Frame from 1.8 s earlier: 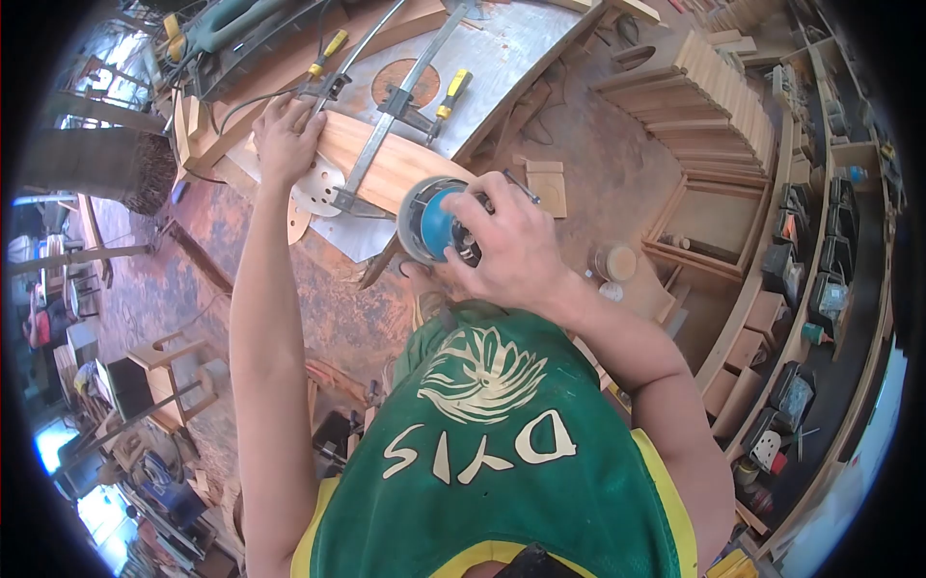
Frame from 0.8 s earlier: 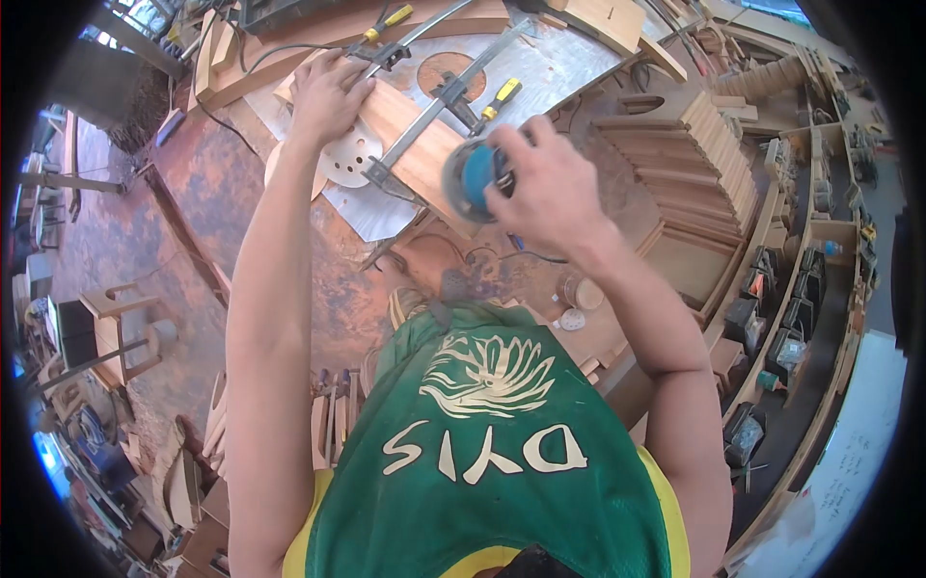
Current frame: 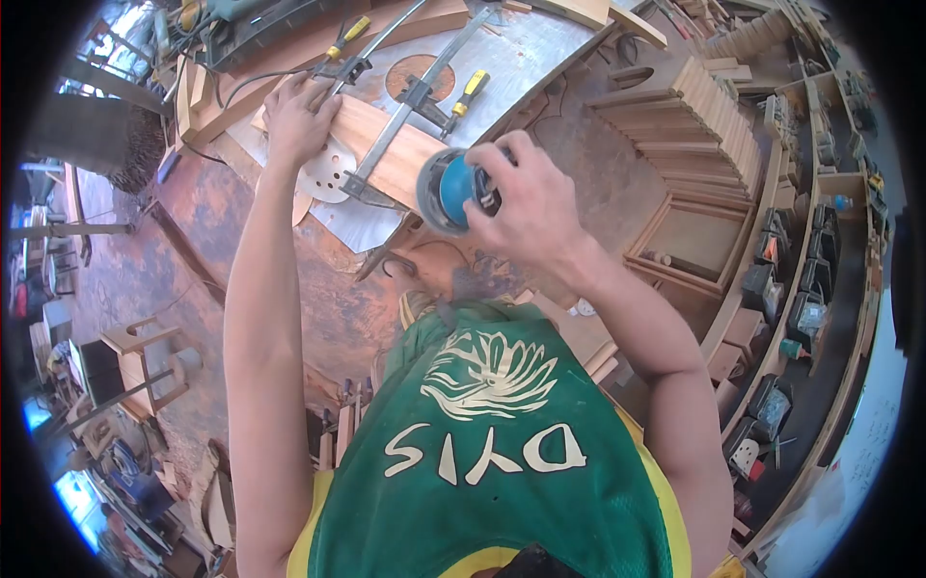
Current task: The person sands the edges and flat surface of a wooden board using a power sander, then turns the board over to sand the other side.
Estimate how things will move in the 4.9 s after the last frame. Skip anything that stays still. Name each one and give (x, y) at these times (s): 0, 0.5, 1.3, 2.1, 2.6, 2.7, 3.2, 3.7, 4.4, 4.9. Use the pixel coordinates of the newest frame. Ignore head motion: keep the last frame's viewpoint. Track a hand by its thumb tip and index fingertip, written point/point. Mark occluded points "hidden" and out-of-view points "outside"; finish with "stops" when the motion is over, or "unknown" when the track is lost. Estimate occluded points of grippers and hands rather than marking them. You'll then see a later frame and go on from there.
blue orbital power sander: (459, 191) (495, 186) (487, 162) (490, 241) (499, 244) (492, 237) (420, 189) (489, 252) (494, 254) (513, 222)
right hand: (475, 202)/(476, 160) (511, 206)/(516, 170) (502, 173)/(504, 135) (502, 274)/(513, 241) (506, 276)/(521, 248) (495, 271)/(507, 243) (430, 203)/(411, 167) (491, 288)/(516, 264) (502, 270)/(525, 246) (520, 239)/(547, 216)

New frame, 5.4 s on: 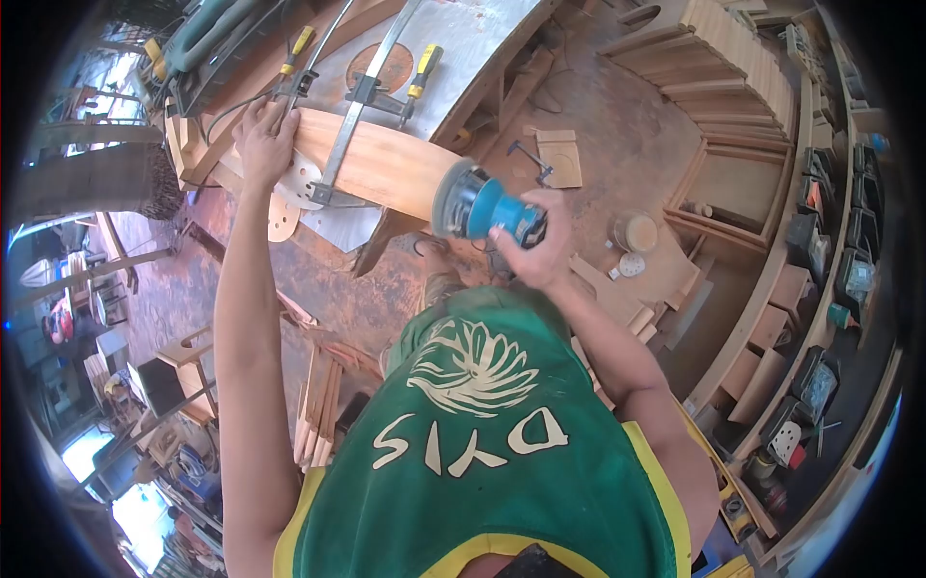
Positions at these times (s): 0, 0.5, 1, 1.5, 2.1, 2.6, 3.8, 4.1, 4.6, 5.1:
blue orbital power sander: (488, 208) (466, 197) (358, 201) (422, 230) (414, 198) (442, 170) (394, 186) (378, 220) (444, 175) (435, 188)
left hand: (293, 113)/(285, 99) (294, 113)/(286, 99) (295, 113)/(287, 99) (294, 113)/(285, 98) (294, 113)/(286, 97) (277, 134)/(282, 104) (299, 115)/(290, 94) (296, 115)/(287, 96) (288, 118)/(261, 97) (284, 121)/(262, 101)
right hand: (500, 230)/(528, 195) (484, 219)/(488, 174) (377, 200)/(343, 165) (445, 257)/(434, 220) (434, 200)/(421, 154) (437, 175)/(449, 112) (404, 182)/(407, 135) (399, 229)/(383, 187) (411, 217)/(397, 178) (424, 225)/(396, 188)

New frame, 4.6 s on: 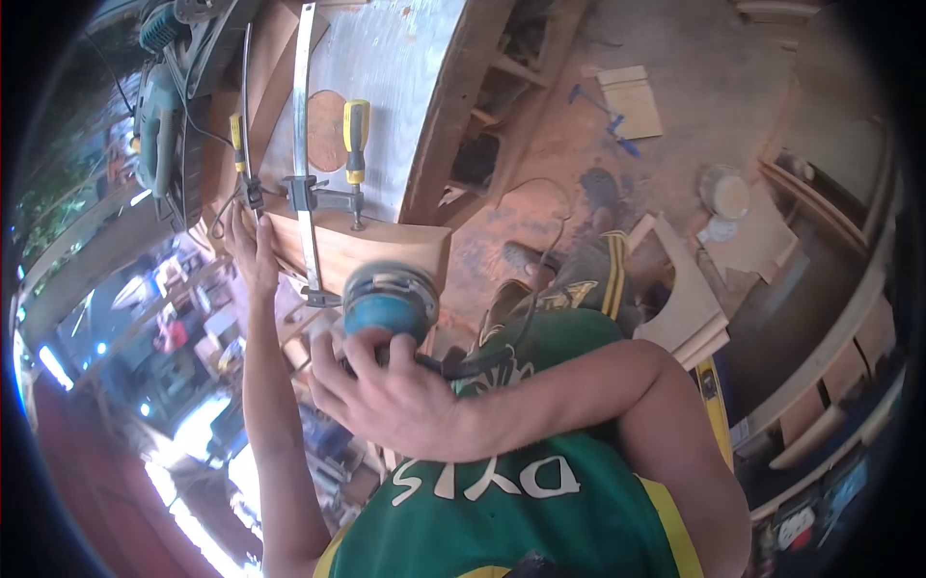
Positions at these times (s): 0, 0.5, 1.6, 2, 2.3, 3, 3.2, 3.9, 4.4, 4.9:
blue orbital power sander: (388, 315) (393, 313) (374, 324) (372, 325) (365, 329) (374, 320) (374, 334) stops
left hand: (264, 217)/(234, 199) (261, 221)/(237, 202) (252, 210)/(233, 198) (366, 360)/(372, 338) (382, 294)/(411, 258) (377, 272)/(414, 233) (364, 283)/(395, 241) (372, 274)/(400, 227) (378, 281)/(403, 229) (375, 284)/(405, 239)
right hand: (350, 393)/(329, 358) (365, 396)/(334, 362) (382, 343)/(345, 299) (384, 343)/(346, 301) (379, 343)/(335, 305) (386, 333)/(345, 294) (390, 347)/(348, 315) (395, 354)/(357, 322) (395, 350)/(355, 321) (397, 347)/(354, 317)

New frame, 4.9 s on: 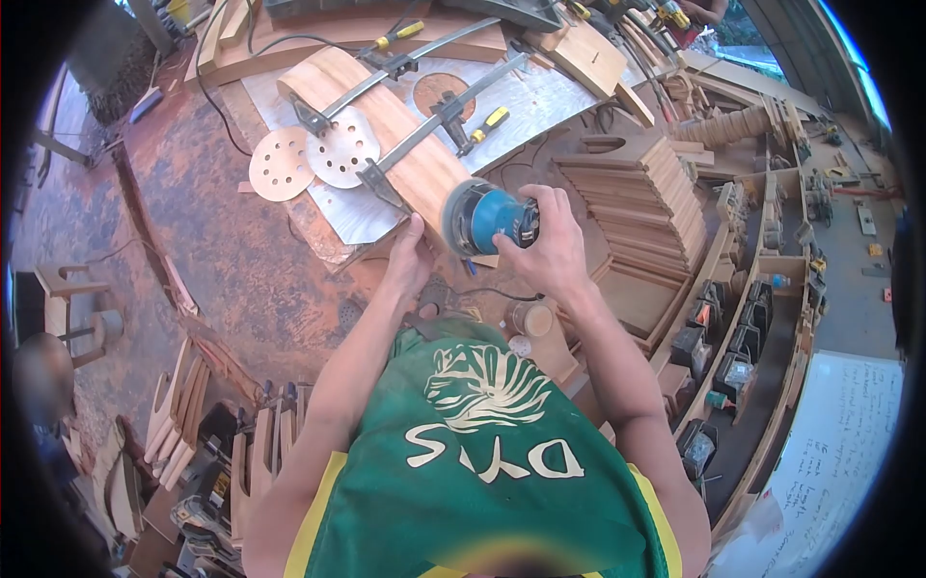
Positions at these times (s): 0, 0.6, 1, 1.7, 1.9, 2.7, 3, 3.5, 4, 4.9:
blue orbital power sander: (491, 220) (490, 223) (489, 218) (498, 199) (481, 204) (473, 183) (454, 207) (500, 226) (510, 210) (488, 179)
left hand: (412, 211)/(434, 201) (412, 212)/(430, 207) (417, 212)/(446, 209) (380, 162)/(370, 155) (403, 87)/(386, 52) (408, 94)/(386, 52) stops
right hand: (503, 237)/(526, 192) (504, 241)/(525, 197) (503, 235)/(524, 192) (505, 213)/(525, 174) (492, 216)/(513, 176) (485, 193)/(501, 156) (472, 213)/(488, 171) (511, 234)/(539, 206) (519, 220)/(545, 191) (501, 186)/(526, 151)

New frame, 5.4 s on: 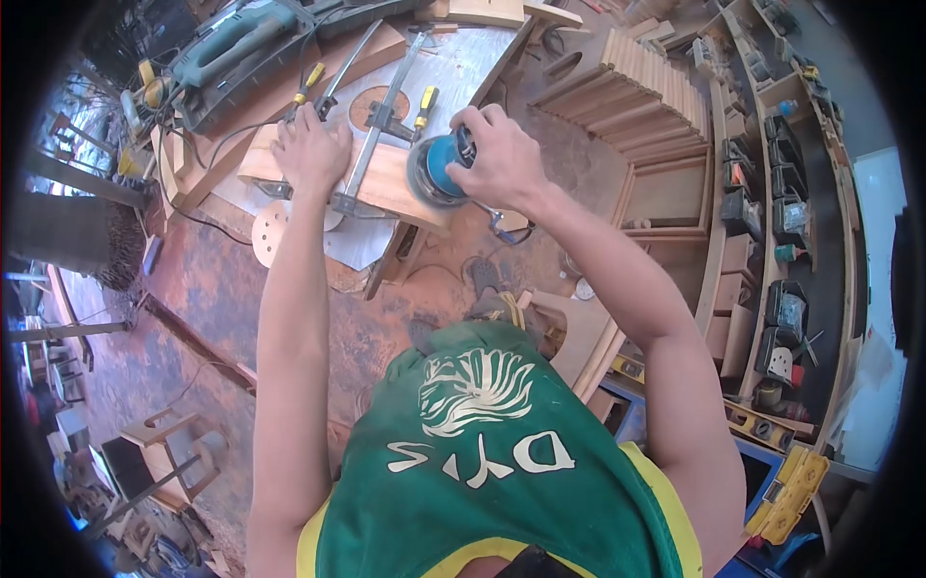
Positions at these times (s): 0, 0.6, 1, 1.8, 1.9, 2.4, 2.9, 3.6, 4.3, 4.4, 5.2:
blue orbital power sander: (440, 168) (439, 164) (442, 156) (424, 164) (427, 178) (419, 188) (422, 173) (447, 191) (463, 218) (458, 210) (446, 211)
left hand: (342, 122)/(305, 106) (343, 122)/(305, 104) (345, 126)/(307, 106) (343, 124)/(306, 105) (343, 121)/(305, 103) (344, 124)/(306, 104) (343, 122)/(307, 104) (461, 240)/(423, 195) (463, 231)/(433, 226) (462, 225)/(431, 214) (445, 213)/(420, 206)
right hand: (455, 165)/(458, 126) (455, 158)/(457, 118) (455, 155)/(460, 116) (439, 169)/(437, 131) (443, 178)/(440, 138) (436, 183)/(424, 146) (439, 175)/(427, 134) (464, 220)/(440, 185) (497, 237)/(459, 210) (489, 227)/(450, 195) (487, 233)/(432, 177)

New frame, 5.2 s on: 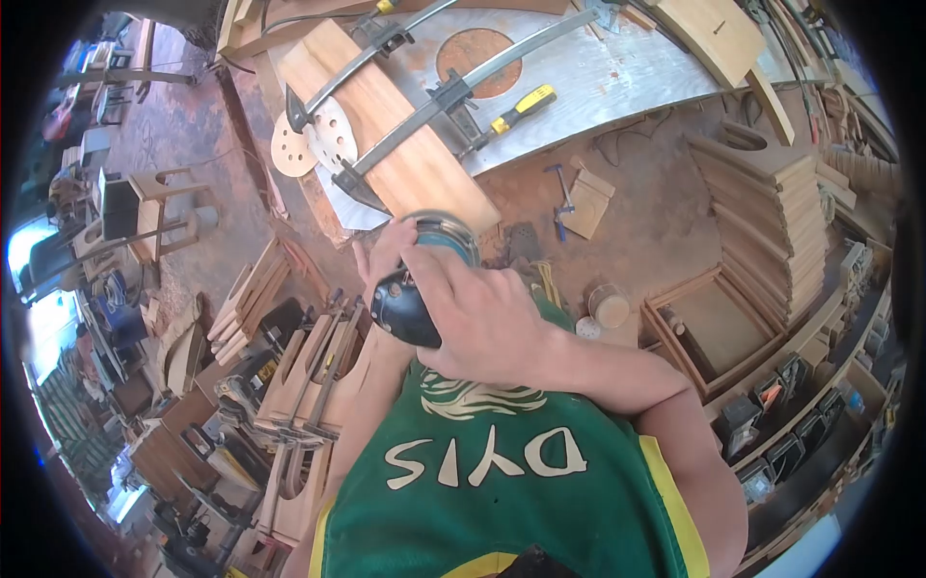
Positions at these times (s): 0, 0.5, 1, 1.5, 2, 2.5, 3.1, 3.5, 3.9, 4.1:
blue orbital power sander: (422, 275) (426, 263) (471, 295) (416, 287) (430, 281) (400, 284) (445, 288) (435, 285) (441, 268) (411, 260)
left hand: (434, 261)/(418, 231) (464, 274)/(407, 221) (491, 305)/(451, 264) (450, 282)/(377, 256) (467, 275)/(389, 252) (440, 272)/(363, 258) (482, 277)/(406, 260) (465, 275)/(390, 257) (471, 264)/(392, 237) (448, 259)/(371, 236)
right hand: (432, 338)/(413, 250) (410, 256)/(400, 198) (357, 169)/(335, 112) (357, 169)/(339, 110) (354, 172)/(335, 110) stops

